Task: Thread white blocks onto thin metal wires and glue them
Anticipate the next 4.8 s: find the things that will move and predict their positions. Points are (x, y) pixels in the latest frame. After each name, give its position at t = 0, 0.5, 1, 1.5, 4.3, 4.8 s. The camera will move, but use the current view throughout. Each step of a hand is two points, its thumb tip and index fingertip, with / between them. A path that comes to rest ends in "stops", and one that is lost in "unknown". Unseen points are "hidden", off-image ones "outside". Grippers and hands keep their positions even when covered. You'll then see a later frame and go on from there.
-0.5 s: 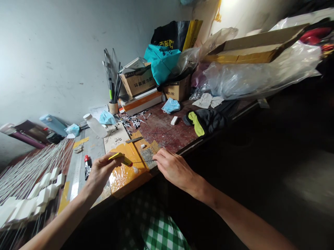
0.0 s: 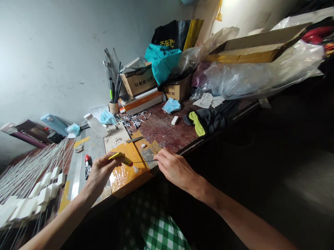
yellow glue tube: (122, 159) (122, 157) (122, 158) (122, 158) hidden (112, 220)
right hand: (159, 161)/(155, 162) (159, 161)/(155, 162) (159, 161)/(155, 163) (159, 161)/(155, 162) (146, 153)/(144, 154) (142, 146)/(140, 148)

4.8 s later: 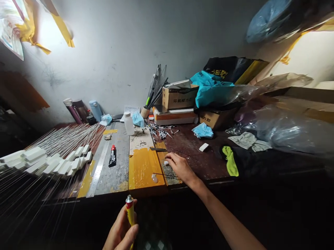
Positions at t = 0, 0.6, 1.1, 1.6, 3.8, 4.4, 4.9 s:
yellow glue tube: (130, 214) (128, 212) (131, 213) (134, 217) (177, 153) (176, 150) (176, 150)
black and silver glue tube: (113, 158) (113, 158) (113, 158) (113, 158) (113, 158) (114, 152) (143, 183)
red tube cap: (114, 147) (114, 147) (114, 147) (114, 147) (114, 147) (115, 147) (152, 179)
small white tube cap: (166, 162) (173, 174) (171, 166) (140, 205) (190, 152) (187, 149) (187, 149)
left hand: (136, 222)/(135, 201) (129, 222)/(131, 207) (132, 225)/(132, 207) (132, 231)/(135, 209) unknown
right hand: (168, 159)/(164, 159) (173, 171)/(170, 168) (172, 168)/(172, 168) (146, 207)/(140, 203) (190, 147)/(193, 157) (182, 160)/(178, 158) (153, 176)/(151, 179)

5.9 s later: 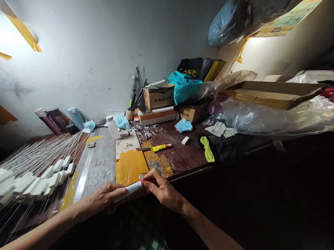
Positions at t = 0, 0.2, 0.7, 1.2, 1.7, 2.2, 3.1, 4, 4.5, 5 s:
black and silver glue tube: (130, 190) (129, 188) (125, 178) (124, 175) (125, 172) (130, 173) (131, 174) (131, 172) (132, 172) (134, 171)
red tube cap: (144, 183) (144, 182) (155, 163) (156, 163) (158, 162) stops
left hand: (129, 190)/(123, 202) (127, 184)/(121, 199) (123, 177)/(119, 186) (123, 175)/(120, 181) (123, 168)/(118, 175) (127, 168)/(129, 168) (128, 169)/(129, 169) (128, 168)/(128, 168) (131, 169)/(131, 170) (134, 170)/(133, 167)
right hand: (144, 183)/(145, 182) (145, 183)/(145, 182) (155, 166)/(153, 163) (159, 163)/(157, 162) (147, 165)/(143, 164) (132, 167)/(130, 168) (133, 168)/(130, 168) (134, 166)/(131, 168) (133, 169)/(133, 171) (135, 167)/(135, 169)

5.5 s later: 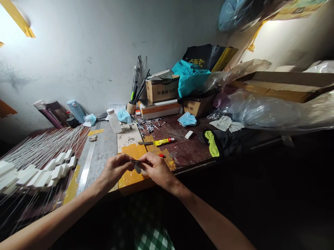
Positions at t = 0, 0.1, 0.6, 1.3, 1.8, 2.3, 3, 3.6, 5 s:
black and silver glue tube: (137, 166) (137, 166) (137, 166) (137, 165) (136, 163) (134, 159) (135, 160) (136, 161) (131, 157)
left hand: (136, 163)/(134, 163) (137, 163)/(134, 162) (137, 165)/(135, 159) (136, 163)/(135, 163) (137, 166)/(136, 163) (136, 160)/(134, 159) (138, 161)/(135, 160) (139, 161)/(137, 160) (132, 158)/(130, 159)
right hand: (138, 163)/(138, 164) (138, 163)/(138, 164) (138, 161)/(137, 163) (138, 163)/(138, 165) (140, 161)/(137, 158) (164, 166)/(162, 164) (168, 169)/(161, 166) (169, 172)/(162, 171) (167, 173)/(160, 172)

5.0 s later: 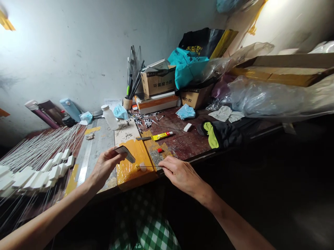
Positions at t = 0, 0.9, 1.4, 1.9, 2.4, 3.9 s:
black and silver glue tube: (127, 153) (113, 166) (129, 206) (132, 206) (119, 183) (111, 200)
red tube cap: (160, 150) (160, 150) (160, 150) (160, 150) (160, 150) (137, 176)
left hand: (127, 154)/(126, 156) (109, 168)/(114, 160) (120, 240)/(131, 222) (132, 222)/(138, 201) (114, 188)/(122, 189) (113, 214)/(123, 194)
right hand: (165, 167)/(158, 167) (161, 158)/(158, 156) (135, 228)/(129, 222) (134, 221)/(131, 216) (156, 182)/(150, 182) (141, 176)/(136, 172)

